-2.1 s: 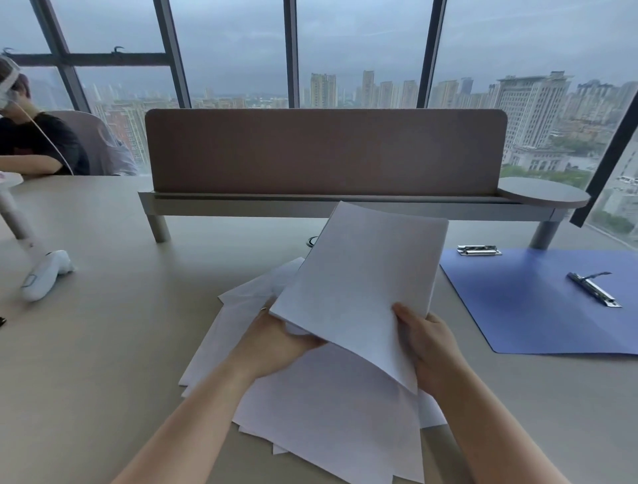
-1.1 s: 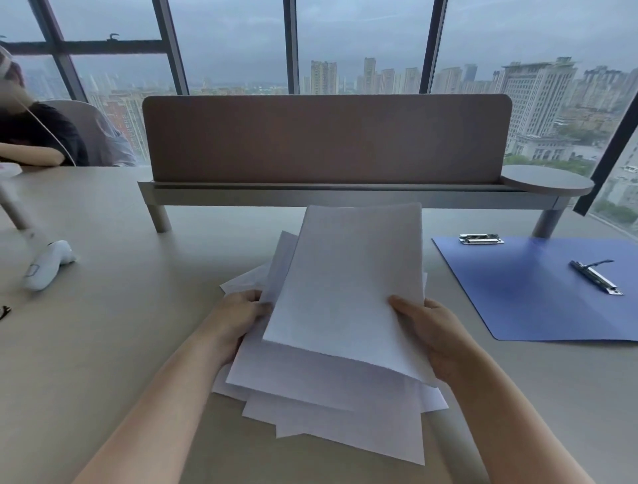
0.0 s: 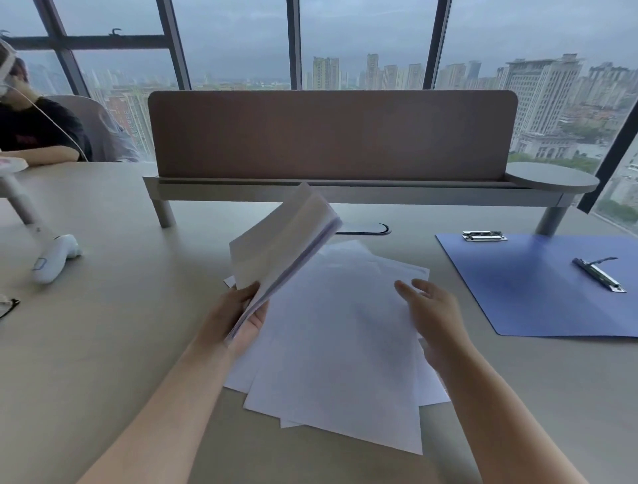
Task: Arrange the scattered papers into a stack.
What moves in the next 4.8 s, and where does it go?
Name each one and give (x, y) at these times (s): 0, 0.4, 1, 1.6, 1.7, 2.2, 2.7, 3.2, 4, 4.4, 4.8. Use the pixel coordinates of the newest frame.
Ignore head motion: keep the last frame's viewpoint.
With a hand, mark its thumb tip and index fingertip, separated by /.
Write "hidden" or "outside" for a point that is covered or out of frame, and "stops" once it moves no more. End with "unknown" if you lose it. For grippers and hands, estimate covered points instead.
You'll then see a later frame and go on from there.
stack of white paper sheets: (279, 254) (291, 259) (295, 260) (327, 292) (330, 296) (295, 260) (272, 254) (271, 251) (293, 261) (302, 263) (315, 264)
left hand: (269, 284)/(266, 275) (264, 288)/(272, 278) (264, 285)/(264, 274) (284, 290)/(291, 276) (285, 291)/(295, 277) (273, 289)/(268, 277) (255, 286)/(254, 277) (253, 283)/(254, 274) (264, 286)/(267, 275) (272, 290)/(276, 277) (284, 288)/(289, 275)
right hand: (395, 282)/(410, 278) (378, 297)/(398, 295) (370, 324)/(365, 310) (388, 300)/(373, 283) (388, 302)/(373, 280) (393, 287)/(386, 281) (410, 284)/(411, 290) (396, 302)/(418, 323) (382, 302)/(398, 338) (397, 284)/(399, 295) (407, 282)/(414, 287)

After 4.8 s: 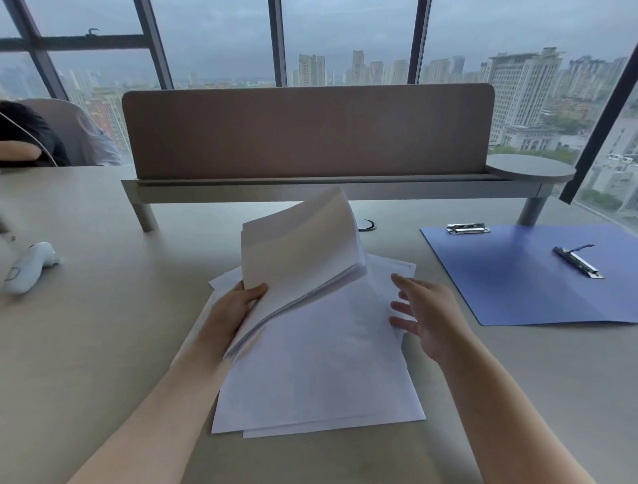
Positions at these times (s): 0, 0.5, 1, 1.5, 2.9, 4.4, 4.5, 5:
stack of white paper sheets: (299, 262) (314, 257) (311, 297) (334, 316) (274, 274) (275, 313) (278, 313) (231, 258)
left hand: (268, 288)/(273, 275) (277, 278)/(282, 264) (257, 287)/(268, 282) (290, 298)/(285, 272) (233, 277)/(228, 271) (231, 299)/(230, 291) (232, 298)/(230, 288) (206, 287)/(207, 286)
right hand: (390, 276)/(398, 281) (375, 315)/(378, 314) (377, 302)/(369, 297) (381, 302)/(370, 287) (335, 314)/(345, 306) (339, 314)/(377, 296) (341, 313)/(377, 295) (338, 324)/(373, 305)

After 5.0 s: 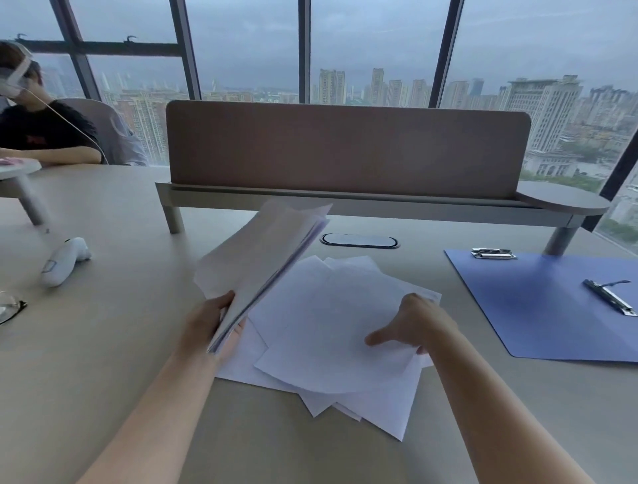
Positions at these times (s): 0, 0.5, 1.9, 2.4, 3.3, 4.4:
stack of white paper sheets: (261, 267) (276, 271) (265, 271) (288, 282) (308, 316) (271, 267)
left hand: (235, 294)/(236, 294) (244, 295)/(251, 298) (241, 294)/(246, 294) (248, 296)/(252, 296) (260, 292)/(257, 284) (240, 294)/(244, 291)
right hand: (364, 343)/(400, 326) (393, 310)/(420, 281) (369, 296)/(399, 284) (346, 317)/(365, 306) (373, 324)/(353, 310) (335, 337)/(364, 303)

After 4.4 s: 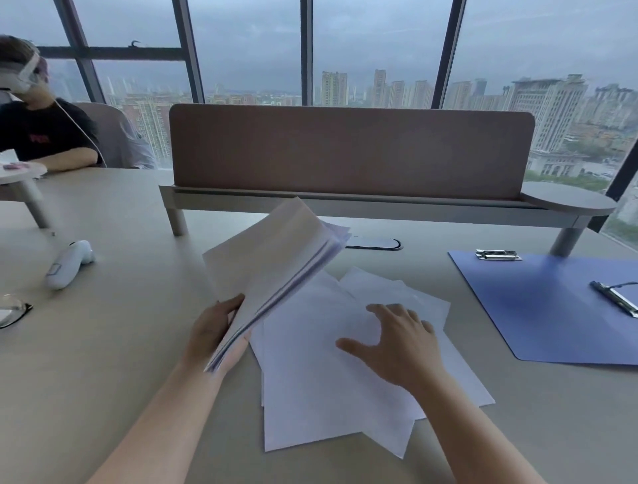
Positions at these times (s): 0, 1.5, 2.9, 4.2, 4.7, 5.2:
stack of white paper sheets: (274, 269) (299, 293) (295, 291) (248, 276) (281, 280) (270, 277)
left hand: (243, 296)/(247, 293) (258, 295)/(259, 286) (256, 296)/(260, 304) (249, 305)/(246, 290) (251, 293)/(254, 303) (237, 291)/(234, 291)
right hand: (338, 340)/(368, 305) (372, 333)/(361, 317) (351, 330)/(350, 330) (359, 322)/(391, 311) (346, 380)/(369, 308) (408, 289)/(432, 294)

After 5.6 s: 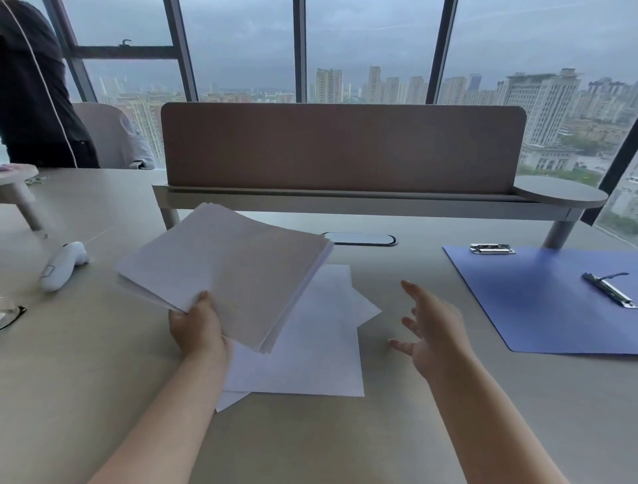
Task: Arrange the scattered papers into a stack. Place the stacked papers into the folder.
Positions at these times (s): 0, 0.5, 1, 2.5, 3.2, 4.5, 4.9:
stack of white paper sheets: (234, 271) (255, 278) (293, 306) (312, 338) (303, 324) (323, 360) (337, 300)
left hand: (211, 292)/(198, 285) (229, 293)/(221, 291) (250, 283)/(253, 280) (271, 308)/(276, 300) (261, 305)/(269, 302) (295, 325)/(285, 292) (285, 276)/(284, 268)
right hand: (398, 282)/(406, 292) (357, 309)/(361, 314) (362, 320)/(350, 307) (382, 309)/(394, 287) (426, 267)/(419, 291) (366, 339)/(363, 322) (388, 289)/(381, 265)

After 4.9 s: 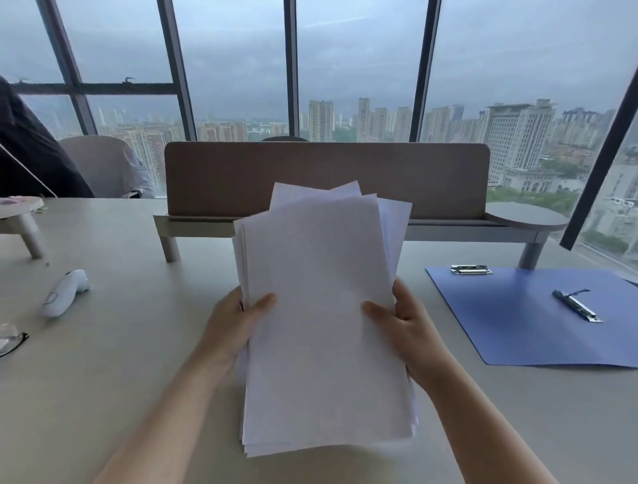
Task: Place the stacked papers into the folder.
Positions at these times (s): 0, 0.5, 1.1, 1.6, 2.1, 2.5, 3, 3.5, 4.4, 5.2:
stack of white paper sheets: (324, 319) (329, 286) (327, 259) (321, 288) (319, 298) (315, 307) (317, 310) (315, 314) (323, 286) (338, 281)
left hand: (277, 298)/(275, 291) (277, 266)/(271, 247) (272, 228)/(278, 229) (274, 247)/(280, 232) (267, 230)/(277, 210) (260, 231)/(266, 196) (262, 229)/(259, 202) (247, 224)/(252, 206) (278, 285)/(287, 275) (304, 329)/(308, 319)
right hand: (369, 308)/(362, 287) (377, 269)/(375, 255) (379, 225)/(367, 234) (371, 270)/(360, 258) (377, 247)/(364, 230) (381, 247)/(377, 183) (386, 234)/(385, 218) (396, 224)/(402, 214) (365, 295)/(355, 298) (365, 337)/(357, 339)

